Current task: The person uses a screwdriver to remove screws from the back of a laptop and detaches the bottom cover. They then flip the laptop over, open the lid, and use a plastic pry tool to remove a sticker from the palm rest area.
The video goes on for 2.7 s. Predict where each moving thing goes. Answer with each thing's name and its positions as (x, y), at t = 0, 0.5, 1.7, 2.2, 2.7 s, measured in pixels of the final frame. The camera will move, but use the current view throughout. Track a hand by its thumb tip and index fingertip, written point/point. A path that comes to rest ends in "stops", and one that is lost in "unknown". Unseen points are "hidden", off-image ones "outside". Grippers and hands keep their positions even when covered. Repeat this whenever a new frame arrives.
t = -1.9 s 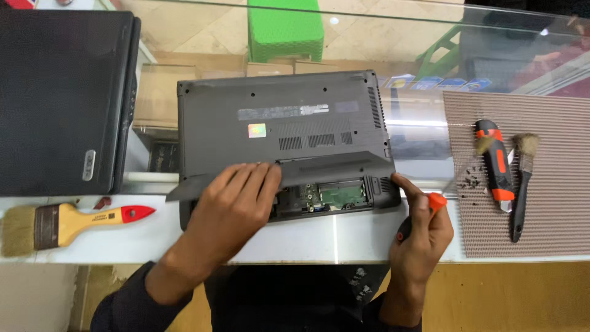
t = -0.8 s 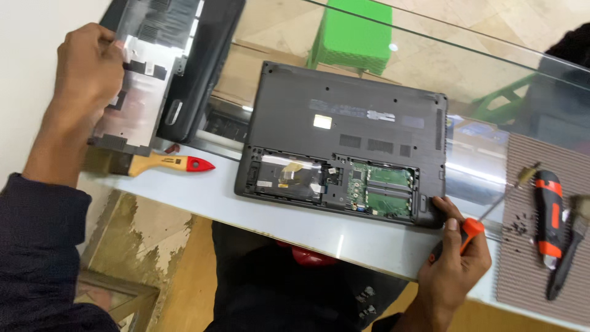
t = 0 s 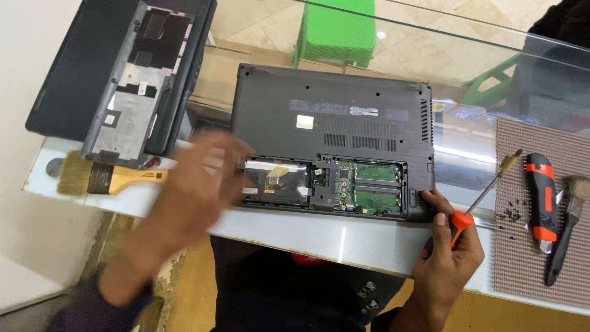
orange and black screwdriver: (465, 216) (464, 216) (452, 209) (455, 207) (458, 207)
left hand: (248, 184)/(250, 159) (284, 206)/(273, 169) (274, 191)/(264, 163) (271, 182)/(250, 141) (319, 298)/(317, 302)
right hand: (441, 219)/(433, 204) (439, 221)/(431, 205) (406, 218)/(446, 189) (422, 217)/(442, 193) (425, 215)/(446, 192)

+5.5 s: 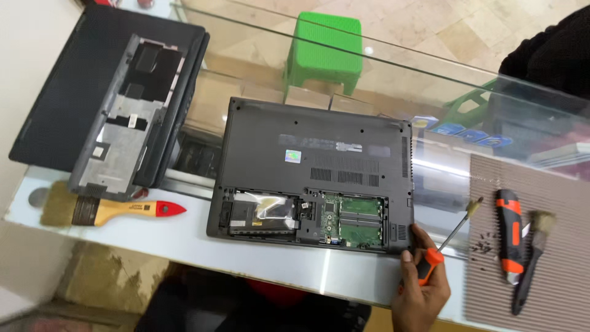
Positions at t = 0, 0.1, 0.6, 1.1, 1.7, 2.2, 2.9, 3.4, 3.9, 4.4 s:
orange and black screwdriver: (436, 252) (439, 248) (437, 239) (436, 240) (428, 254) (434, 260) (428, 257) (430, 259) stops
left hand: (205, 316)/(196, 311) (211, 321)/(200, 315) (207, 322)/(193, 309) (215, 284)/(203, 265) (262, 306)/(257, 297) outside/(281, 327) (219, 270)/(212, 250) (218, 268)/(212, 249) outside outside
right hand: (407, 257)/(415, 238) (408, 253)/(419, 230) (406, 245)/(419, 223) (405, 244)/(419, 224) (397, 260)/(410, 236) (403, 261)/(410, 244) (398, 260)/(408, 242) (399, 261)/(408, 241) (400, 261)/(406, 251) (402, 263)/(407, 257)

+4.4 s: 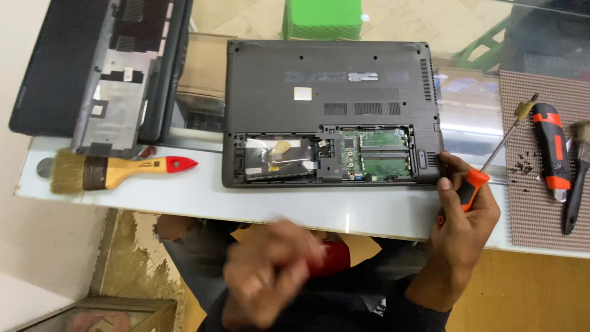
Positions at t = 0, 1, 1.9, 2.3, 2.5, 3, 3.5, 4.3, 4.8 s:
drive caddy with clear plastic sheet: (279, 158) (283, 155) (280, 154) (287, 153) (282, 152) (227, 142) (80, 98) (92, 96) (92, 96)
left hand: (301, 265)/(315, 260) (293, 178)/(285, 154) (286, 164)/(282, 141) (309, 185)/(290, 137) (264, 167)/(280, 136) (224, 149)/(211, 132) (68, 115)/(40, 97) (264, 161)/(280, 155) (279, 157)/(281, 147)
right hand: (442, 185)/(447, 178) (440, 186)/(446, 190) (442, 183)/(448, 193) (442, 183)/(446, 191) (442, 184)/(446, 192) (443, 184)/(448, 194) (443, 185)/(443, 170) stops

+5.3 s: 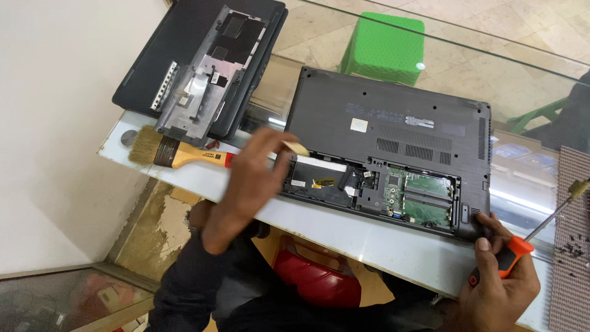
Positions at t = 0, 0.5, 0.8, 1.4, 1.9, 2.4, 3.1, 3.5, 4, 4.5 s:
piece of yellow tape: (296, 148) (195, 98) stops
black drive connector cable: (360, 175) (360, 175) (360, 175) (360, 175) hidden hidden hidden (374, 180) stops
left hand: (285, 156)/(296, 145) (184, 104)/(183, 98) (173, 96)/(180, 90) (346, 184)/(372, 174) (344, 180)/(372, 180) (365, 189)/(369, 186) (337, 183)/(371, 175) (369, 190)/(377, 186) (352, 176)/(369, 179) (351, 181)/(368, 184)
right hand: (481, 248)/(483, 240) (480, 245)/(483, 237) (479, 244)/(485, 226) (481, 245)/(483, 241) (480, 246)/(485, 246) (480, 247)/(486, 252) (479, 246)/(484, 230) (480, 245)/(485, 243) (480, 245)/(485, 226) (479, 244)/(483, 241)

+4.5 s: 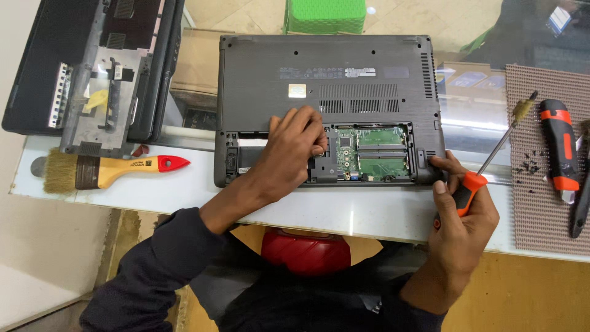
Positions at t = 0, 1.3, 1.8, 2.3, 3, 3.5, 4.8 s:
orange and black screwdriver: (478, 176) (474, 175) (475, 176) (475, 175) (503, 169) (502, 160) (495, 161)
black drive connector cable: (322, 148) (290, 137) (76, 40) (105, 70) (100, 72) stops
left hand: (303, 152)/(320, 152) (296, 114)/(297, 113) (80, 50)/(93, 34) (95, 74)/(99, 63) (264, 182)/(236, 142) (308, 186)/(308, 173) (371, 185)/(368, 172)
right hand: (438, 187)/(441, 183) (436, 188)/(439, 172) (438, 190)/(442, 177) (437, 186)/(443, 191) (459, 177)/(461, 176) (460, 169)/(462, 169) (455, 170)/(459, 177)

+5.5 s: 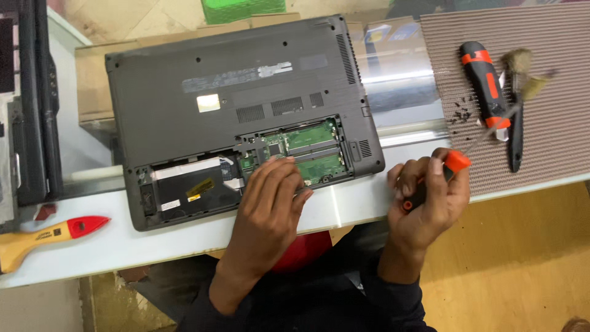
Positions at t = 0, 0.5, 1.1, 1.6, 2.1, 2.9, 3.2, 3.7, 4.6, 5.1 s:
dark gray laptop with exposed underside: (242, 120) (242, 120) (242, 120) (242, 120) (242, 120) (242, 120) (242, 120) (242, 120) (248, 152) (251, 154)
orange and black screwdriver: (460, 158) (434, 139) (428, 129) (430, 102) (432, 77) (442, 85) (439, 91) (421, 92) stops
left hand: (312, 195)/(302, 184) (297, 190)/(293, 181) (262, 209)/(249, 191) (246, 207)/(247, 194) (232, 213)/(235, 194) (188, 246)/(178, 237) (169, 255)/(159, 229) (159, 238)/(130, 205) (218, 252)/(177, 228) (157, 276)/(156, 254)
right hand: (435, 165)/(431, 168) (422, 160)/(443, 149) (425, 151)/(442, 138) unknown

